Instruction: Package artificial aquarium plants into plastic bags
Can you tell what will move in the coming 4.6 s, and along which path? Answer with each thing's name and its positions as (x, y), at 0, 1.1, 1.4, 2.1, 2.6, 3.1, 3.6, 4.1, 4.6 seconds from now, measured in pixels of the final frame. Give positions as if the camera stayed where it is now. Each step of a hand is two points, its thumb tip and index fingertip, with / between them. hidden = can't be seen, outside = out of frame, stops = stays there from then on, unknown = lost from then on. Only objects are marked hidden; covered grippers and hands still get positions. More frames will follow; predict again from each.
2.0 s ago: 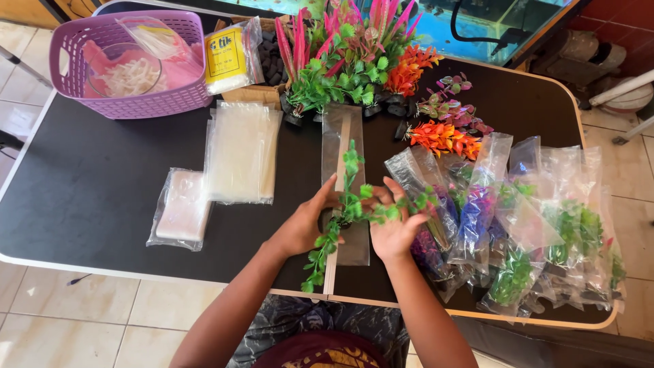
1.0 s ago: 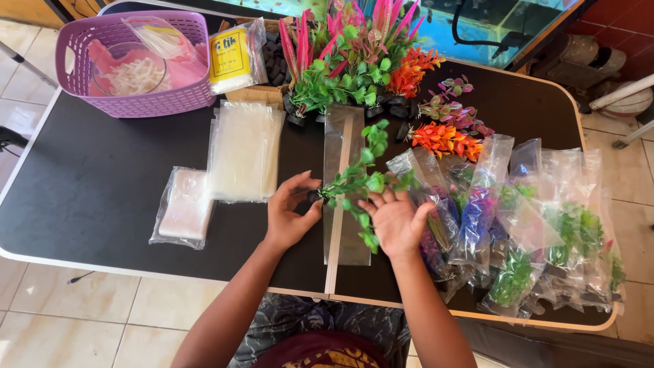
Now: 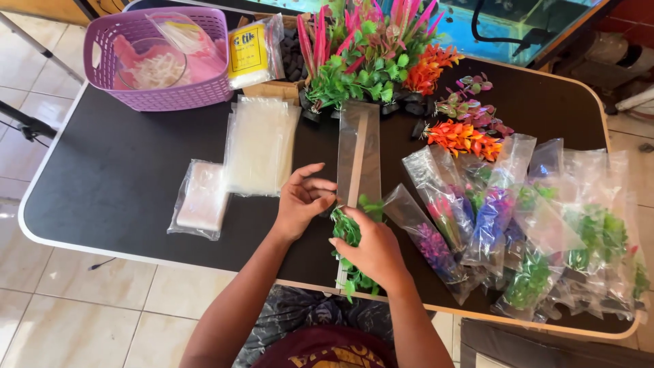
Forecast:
green artificial plant with black base: (354, 243) (325, 238) (336, 247) (342, 244) (341, 246) stops
left hand: (333, 201)/(323, 166) (303, 172)/(294, 156) (325, 181)/(314, 163) (337, 191)/(338, 175) (338, 192)/(341, 182) (337, 191)/(342, 184) (339, 196)/(346, 189) stops
right hand: (331, 242)/(340, 203) (344, 250)/(339, 225) (334, 238)/(336, 210) (348, 234)/(340, 220) (349, 239)/(340, 219) (346, 240)/(339, 219) (342, 244)/(337, 221) (342, 243)/(339, 220) (354, 241)/(341, 216)

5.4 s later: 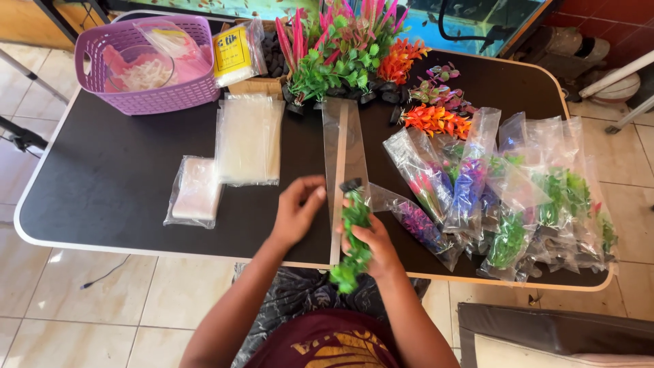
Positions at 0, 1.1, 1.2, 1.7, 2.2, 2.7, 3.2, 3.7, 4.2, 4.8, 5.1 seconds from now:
green artificial plant with black base: (354, 235) (369, 263) (369, 263) (362, 259) (356, 252) (352, 248) (356, 241) (351, 241) (351, 239) (346, 236) (348, 230)
long clear plastic bag: (345, 172) (340, 160) (340, 159) (341, 159) (342, 160) (344, 159) (342, 157) (335, 157) stops
left hand: (324, 192)/(324, 179) (337, 203)/(336, 204) (334, 202)/(335, 203) (346, 215)/(344, 215) (350, 220)/(348, 217) (342, 218)/(351, 210) (326, 197)/(320, 186) (336, 203)/(316, 189) (343, 212)/(326, 185) (338, 215)/(318, 180) (333, 210)/(318, 188)
right hand: (351, 227)/(348, 216) (366, 251)/(352, 235) (366, 252)/(352, 237) (357, 247)/(346, 237) (353, 241)/(356, 226) (351, 240)/(354, 216) (361, 237)/(359, 215) (354, 238)/(354, 217) (354, 239)/(358, 214) (346, 237)/(352, 217) (348, 232)/(359, 217)

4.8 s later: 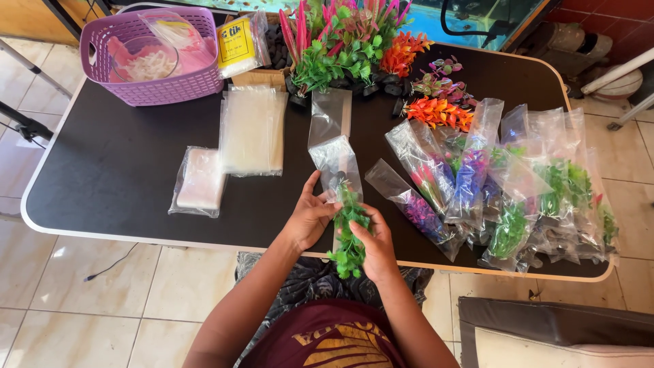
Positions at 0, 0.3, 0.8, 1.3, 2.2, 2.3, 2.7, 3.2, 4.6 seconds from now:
green artificial plant with black base: (348, 225) (350, 219) (345, 219) (342, 215) (336, 207) (336, 206) (337, 206) (335, 205) (338, 197)
left hand: (340, 204)/(320, 170) (335, 199)/(320, 178) (335, 187)/(341, 186) (338, 185)/(343, 180) (321, 175)/(326, 173) (321, 175)/(327, 172) (330, 180)/(331, 172) (330, 181)/(329, 175) (327, 167)/(327, 168)
right hand: (348, 225)/(354, 206) (350, 220)/(361, 207) (344, 220)/(358, 209) (348, 210)/(362, 207) (331, 225)/(339, 207) (332, 225)/(339, 207) (334, 221)/(347, 204) (339, 220)/(350, 208) (338, 228)/(351, 209)

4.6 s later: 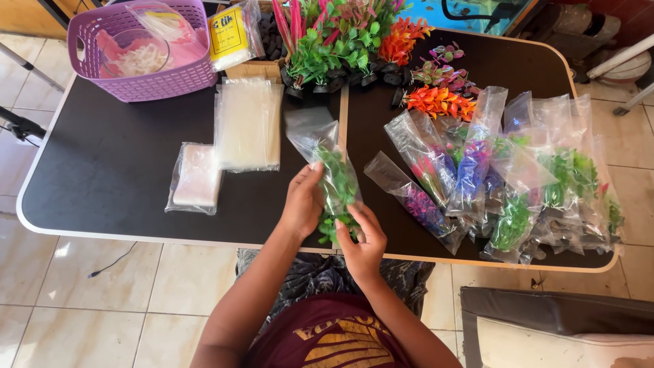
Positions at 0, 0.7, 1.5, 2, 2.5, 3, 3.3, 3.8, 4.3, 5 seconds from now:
left hand: (324, 162)/(325, 163) (304, 152)/(312, 142) (331, 166)/(326, 154) (338, 172)/(338, 166) (329, 173)/(345, 171) (335, 166)/(321, 153) (347, 181)/(326, 166) (311, 152)/(311, 165) (336, 168)/(334, 159) (320, 155)/(314, 143)
right hand: (337, 224)/(349, 204) (329, 227)/(347, 205) (313, 236)/(340, 201) (335, 235)/(340, 200) (338, 236)/(342, 202) (331, 237)/(337, 205) (335, 233)/(343, 200) (318, 237)/(348, 202) (321, 233)/(344, 203) (323, 237)/(352, 200)

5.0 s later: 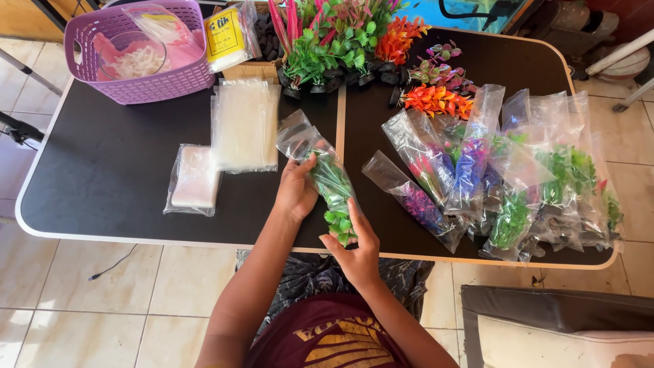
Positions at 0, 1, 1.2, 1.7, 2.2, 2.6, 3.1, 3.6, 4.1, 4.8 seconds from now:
green artificial plant with black base: (333, 191) (332, 190) (335, 191) (328, 184) (327, 182) (333, 182) (332, 177) (334, 180) (340, 181) (335, 179)
left hand: (318, 155)/(313, 143) (336, 190)/(287, 181) (340, 195)/(289, 178) (326, 171)/(289, 172) (351, 193)/(327, 174) (307, 157)/(310, 154) (330, 167)/(322, 158) (313, 154)/(332, 156) (331, 165)/(319, 156) (309, 139)/(337, 146)
right hand: (322, 237)/(351, 200) (347, 220)/(363, 199) (348, 219)/(364, 200) (336, 220)/(340, 206) (346, 217)/(346, 200) (346, 215)/(355, 197) (343, 216)/(340, 198) (337, 220)/(346, 196) (335, 218)/(346, 194) (336, 226)/(346, 201)

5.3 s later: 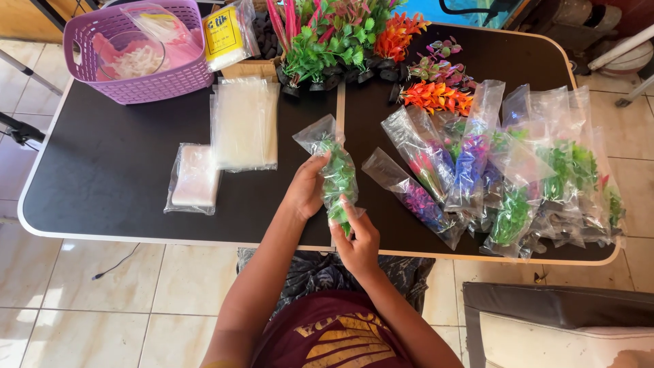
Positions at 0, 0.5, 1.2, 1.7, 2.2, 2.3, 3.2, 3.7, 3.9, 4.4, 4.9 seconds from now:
green artificial plant with black base: (337, 180) (332, 181) (331, 182) (334, 179) (337, 183) (337, 183) (331, 174) (323, 184) (326, 186) stops
long clear plastic bag: (333, 168) (331, 174) (330, 172) (333, 177) (341, 187) (341, 189) (336, 186) (326, 199) (328, 201) (327, 202) (332, 199)
left hand: (331, 152)/(328, 162) (314, 139)/(318, 147) (306, 129)/(324, 145) (307, 131)/(320, 136) (307, 131)/(319, 135) (309, 131)/(319, 136) (320, 136)/(316, 131) (318, 142)/(298, 123) (314, 139)/(285, 115) (345, 174)/(345, 157) (335, 208)/(340, 162)
right hand: (332, 221)/(342, 199) (329, 223)/(339, 199) (329, 224)/(337, 199) (344, 233)/(355, 208) (364, 257)/(375, 239) (368, 260)/(375, 243) (379, 238)/(380, 224) (308, 239)/(318, 193) (315, 251)/(324, 203) (320, 259)/(328, 207) (352, 259)/(357, 210)

